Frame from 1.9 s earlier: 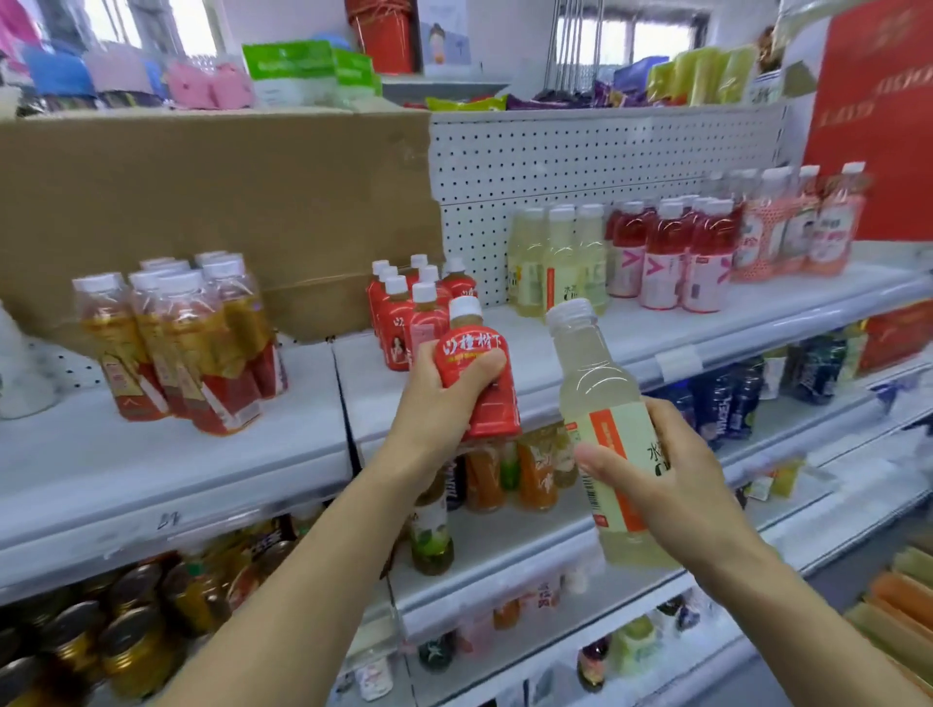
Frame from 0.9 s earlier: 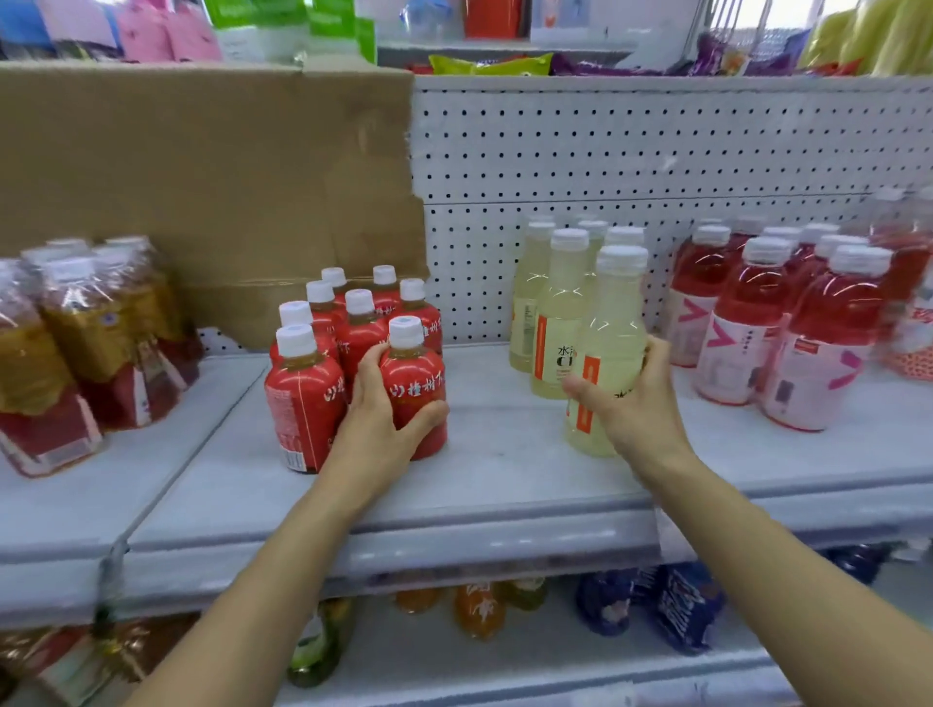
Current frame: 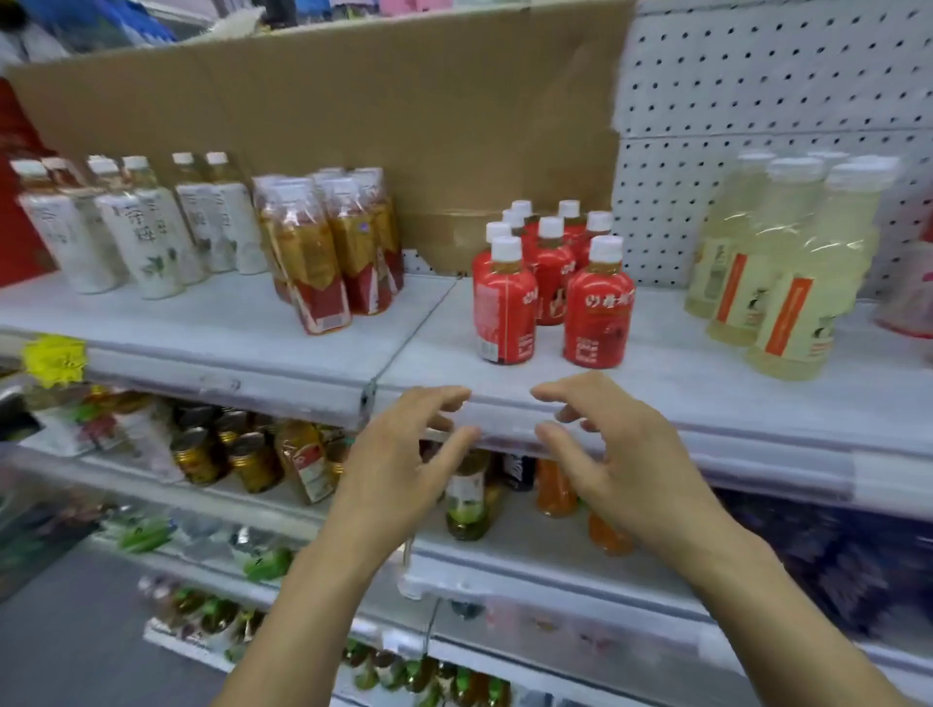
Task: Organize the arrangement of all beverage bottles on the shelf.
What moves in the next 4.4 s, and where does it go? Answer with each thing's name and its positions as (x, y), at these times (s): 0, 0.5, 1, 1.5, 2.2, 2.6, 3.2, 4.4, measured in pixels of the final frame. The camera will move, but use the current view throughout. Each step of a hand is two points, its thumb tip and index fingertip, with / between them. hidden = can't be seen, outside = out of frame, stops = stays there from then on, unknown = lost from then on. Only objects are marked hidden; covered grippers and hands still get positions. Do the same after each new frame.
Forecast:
white-label tea bottle: (140, 233) (140, 233) (140, 233) (131, 231) (177, 230) (174, 228) (174, 228) hidden
pale yellow C100 bottle: hidden hidden (126, 217) (126, 217) (130, 231) (81, 244) (131, 305) (901, 300)
left hand: (477, 433)/(477, 391) (42, 488)/(57, 471) outside/(3, 278) (91, 248)/(87, 221) (119, 186)/(128, 193) (58, 190)/(104, 191) (100, 249)/(155, 245) (869, 251)/(835, 146)
right hand: (537, 431)/(530, 392) (99, 496)/(117, 462) (69, 299)/(78, 278) (89, 235)/(144, 202) (156, 240)/(189, 218) (117, 281)/(149, 243) (122, 342)/(154, 312) (821, 329)/(916, 297)

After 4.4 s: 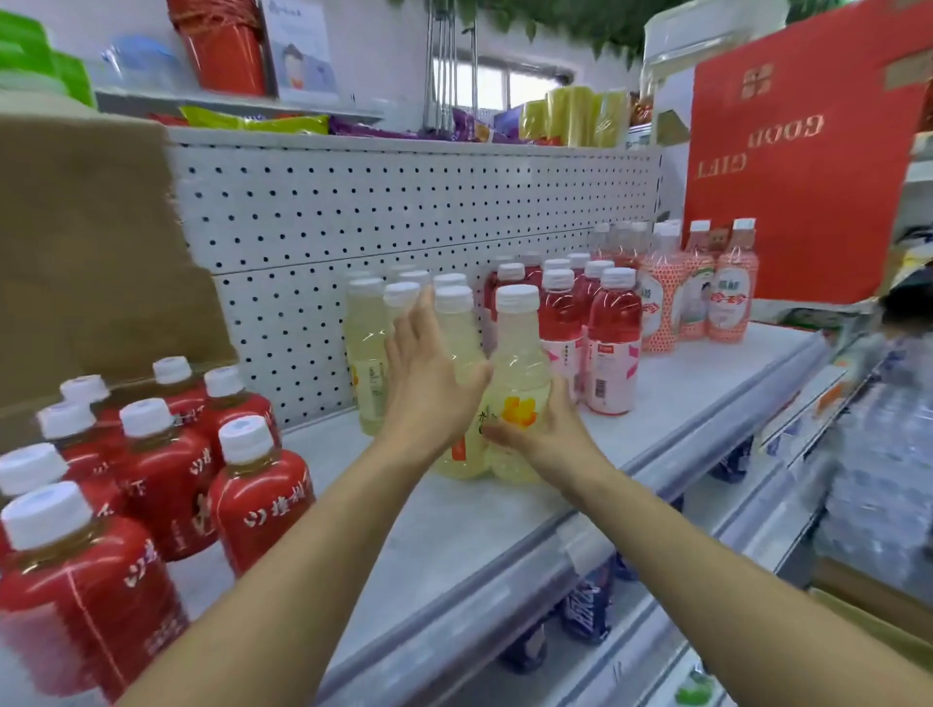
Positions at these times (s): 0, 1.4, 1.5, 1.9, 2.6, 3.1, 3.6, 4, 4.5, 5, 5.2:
pale yellow C100 bottle: (518, 388) hidden hidden hidden (581, 357) stops
pink lychee soda bottle: (660, 289) (712, 278) (697, 280) (679, 285) (688, 302) (681, 308) stops
pink lychee soda bottle: (733, 283) (733, 283) (735, 281) (728, 288) (674, 307) stops
pink lychee soda bottle: (695, 281) (695, 281) (695, 281) (695, 281) (695, 281) (702, 283) (727, 283) stops
pink lychee soda bottle: hidden hidden hidden hidden hidden hidden (671, 265) (671, 265) (653, 273) stops
pink lychee soda bottle: hidden hidden hidden hidden hidden (746, 244) (746, 244) (723, 255) (714, 257) (695, 257) (691, 259)
left hand: (485, 360)/(423, 279) (716, 288)/(666, 259) (707, 276)/(651, 248) (677, 275)/(646, 258) (686, 289)/(650, 268) (742, 202)/(709, 181) (656, 240)/(647, 240) (643, 248)/(630, 247) (645, 239)/(632, 236) (637, 239)/(629, 235) (634, 239)/(627, 235)
right hand: (483, 430)/(521, 380) (760, 284)/(777, 255) (743, 277)/(759, 250) (727, 280)/(729, 259) (724, 284)/(679, 261) (708, 242)/(715, 230) (724, 226)/(725, 212) (678, 219)/(669, 217) (671, 231)/(660, 228) (654, 230)/(640, 226) (649, 232)/(635, 227)

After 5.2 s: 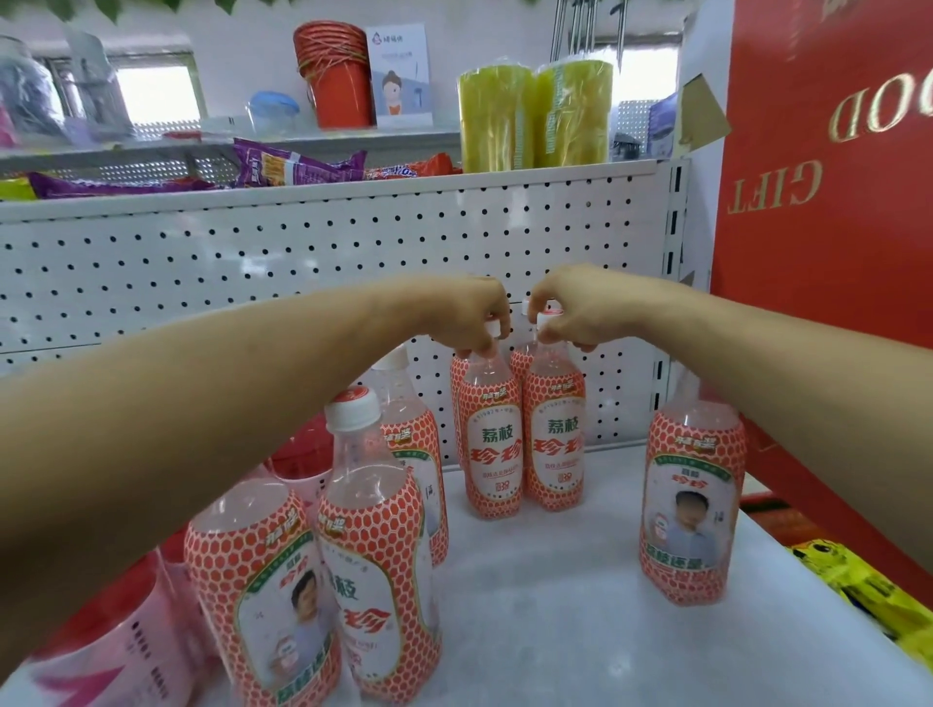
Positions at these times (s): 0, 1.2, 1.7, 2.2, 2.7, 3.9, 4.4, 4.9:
pink lychee soda bottle: (262, 586) (262, 586) (262, 586) (262, 586) (262, 586) (257, 578) (271, 571) (367, 572)
pink lychee soda bottle: (376, 554) (376, 554) (515, 522) (520, 491) (504, 448) (502, 467) stops
pink lychee soda bottle: (691, 484) (688, 477) (670, 479) (638, 474) (593, 444) (610, 487) stops
pink lychee soda bottle: (414, 461) (414, 461) (414, 461) (414, 461) (414, 461) (403, 466) (397, 499) (558, 538)
pink lychee soda bottle: (554, 417) (595, 465) (595, 465) (595, 465) (595, 465) hidden hidden hidden
left hand: (495, 345)/(502, 331) (409, 402)/(393, 355) (552, 430)/(485, 385) (586, 607)/(523, 518) (555, 573)/(497, 504) (304, 628)/(201, 536) (349, 614)/(263, 576) (450, 676)/(391, 585)
right hand: (537, 333)/(532, 315) (662, 499)/(673, 423) (654, 614)/(669, 518) (613, 600)/(637, 509) (559, 552)/(600, 479) (382, 395)/(433, 332) (308, 429)/(354, 413) (483, 421)/(548, 396)

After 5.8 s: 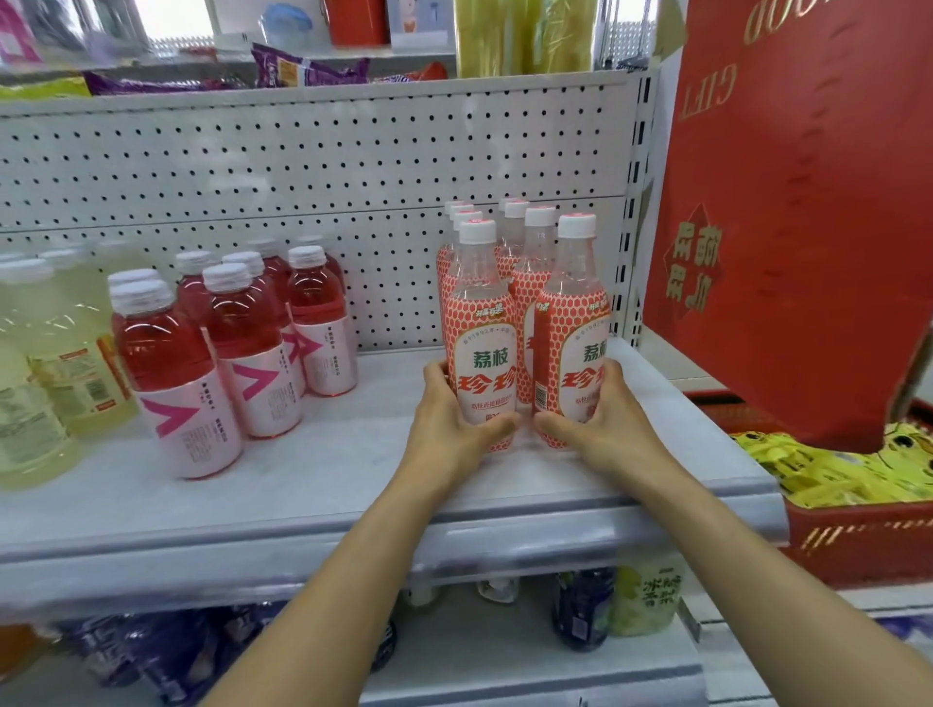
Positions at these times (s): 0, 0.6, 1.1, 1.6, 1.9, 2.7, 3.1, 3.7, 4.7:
pink lychee soda bottle: (481, 338) (484, 335) (370, 344) stops
pink lychee soda bottle: (571, 335) (569, 333) (544, 359) stops
red vitamin water bottle: (175, 382) (175, 382) (175, 382) (181, 389) (97, 412) (93, 421) stops
red vitamin water bottle: (251, 353) (251, 353) (251, 353) (271, 354) (337, 361) (353, 364) stops
red vitamin water bottle: (126, 341) (126, 341) (126, 341) (126, 341) (126, 341) (133, 357) (79, 316) (59, 312) (59, 312)
red vitamin water bottle: (319, 322) (319, 322) (319, 322) (319, 322) (319, 322) (317, 319) (342, 321) (338, 312) (338, 312)
red vitamin water bottle: hidden hidden hidden hidden (64, 286) (64, 286) (64, 286) (160, 314) (222, 314)
red vitamin water bottle: hidden hidden hidden hidden (249, 329) (249, 329) (249, 329) (276, 323) (292, 319)
left hand: (526, 415)/(469, 365) (517, 413)/(473, 357) (346, 400)/(325, 340) (175, 309)/(163, 274) (85, 329)/(61, 300) (163, 311)/(158, 306) (81, 315)/(104, 317) (209, 284)/(223, 278) (238, 272)/(262, 243)
right hand: (529, 414)/(574, 363) (532, 404)/(587, 338) (364, 366)/(381, 302) (197, 295)/(222, 263) (273, 297)/(284, 273) (303, 275)/(319, 270) (336, 284)/(355, 272) (250, 282)/(273, 273) (254, 267)/(276, 232)

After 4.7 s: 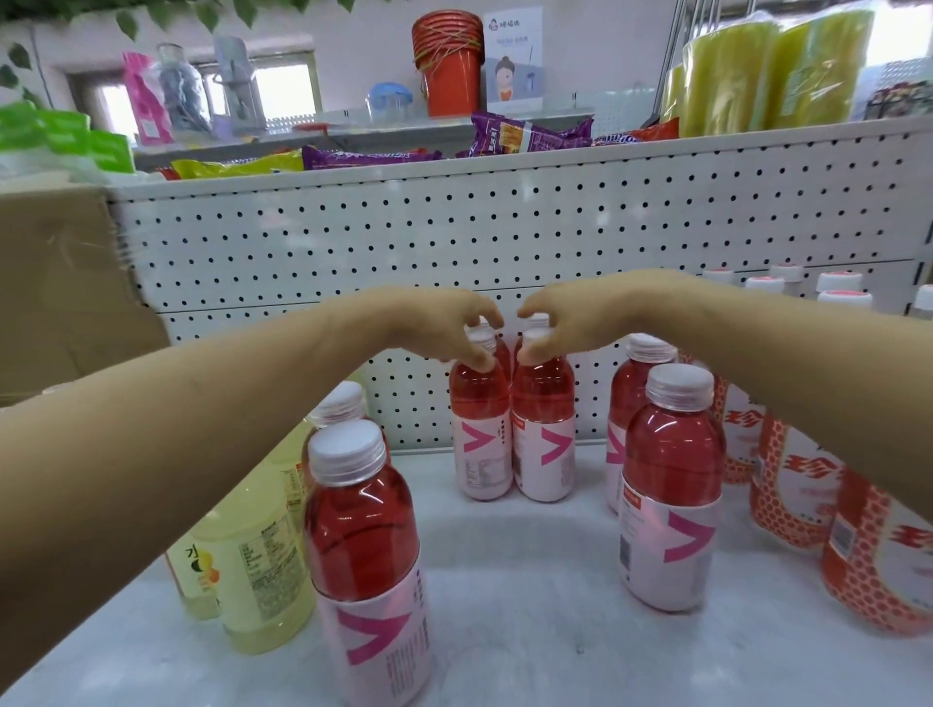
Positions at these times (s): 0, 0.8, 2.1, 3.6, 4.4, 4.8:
red vitamin water bottle: (367, 571) (372, 571) (484, 452) (527, 521) stops
red vitamin water bottle: (671, 490) (673, 494) (566, 462) (633, 563) stops
red vitamin water bottle: (335, 423) (335, 423) (335, 423) (439, 520) (472, 509) (476, 515)
red vitamin water bottle: (633, 408) (633, 408) (633, 408) (632, 507) (588, 499) (589, 500)
red vitamin water bottle: (481, 415) (476, 457) (476, 457) hidden hidden hidden
left hand: (493, 362)/(504, 324) (405, 458)/(360, 390) (522, 527)/(471, 454) (493, 579)/(424, 495) (524, 618)/(463, 519) (526, 624)/(461, 538)
right hand: (518, 357)/(518, 311) (623, 468)/(666, 385) (533, 534)/(572, 458) (611, 612)/(613, 505) (567, 623)/(595, 523) (584, 595)/(646, 487)

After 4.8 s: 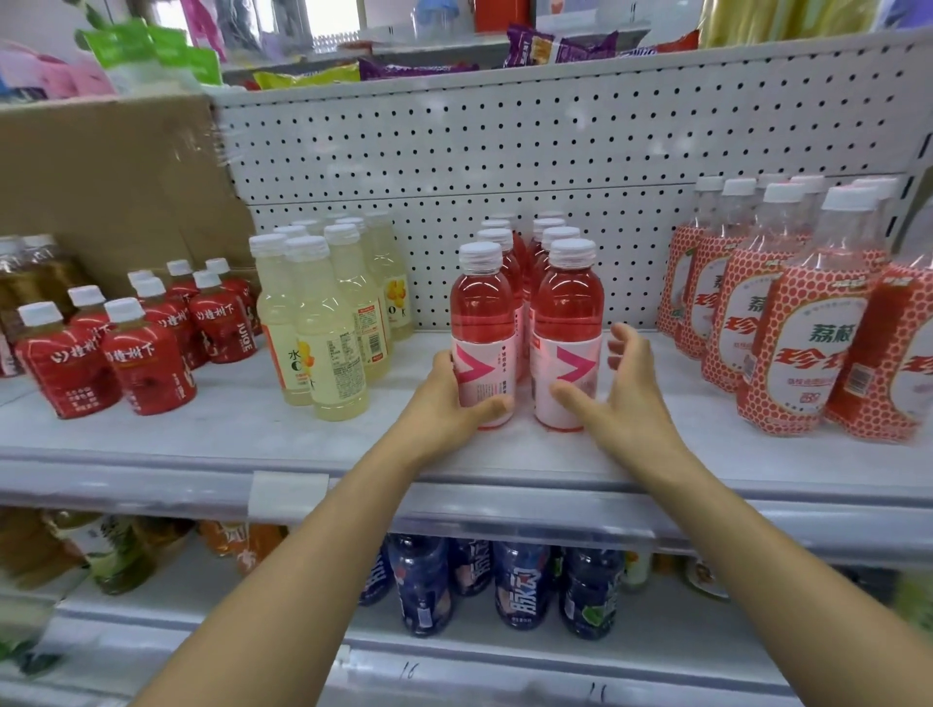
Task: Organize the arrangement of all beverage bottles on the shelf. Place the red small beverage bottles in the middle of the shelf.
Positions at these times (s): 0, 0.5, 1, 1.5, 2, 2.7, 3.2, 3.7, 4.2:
pale yellow C100 bottle: (283, 321) (283, 321) (245, 338) (206, 346) stops
pale yellow C100 bottle: (327, 332) (327, 332) (355, 341) (366, 342) stops
red vitamin water bottle: (567, 337) (509, 353) stops
pale yellow C100 bottle: hidden hidden (274, 297) (274, 297) (245, 311) (260, 320) (260, 320) (260, 320) (245, 316)
pale yellow C100 bottle: (359, 303) (359, 303) (359, 303) (352, 310) (407, 316) (403, 312) (403, 312) (403, 312) (383, 310)
pale yellow C100 bottle: hidden hidden hidden hidden (279, 279) (307, 287) stops
pale yellow C100 bottle: hidden hidden hidden hidden (332, 283) (330, 279) (309, 268) (218, 249) (218, 249)
left hand: (512, 403)/(474, 357) (256, 293)/(227, 254) (233, 262)/(241, 233) (274, 228)/(287, 206) (242, 261)/(255, 252) (318, 239)/(330, 233) (316, 252)/(332, 236) (299, 209)/(318, 193) (231, 230)/(255, 224)
right hand: (552, 386)/(609, 326) (309, 315)/(340, 261) (318, 287)/(341, 239) (293, 241)/(310, 221) (381, 254)/(383, 248) (344, 242)/(349, 223) (356, 239)/(356, 223) (325, 215)/(334, 182) (346, 241)/(378, 238)

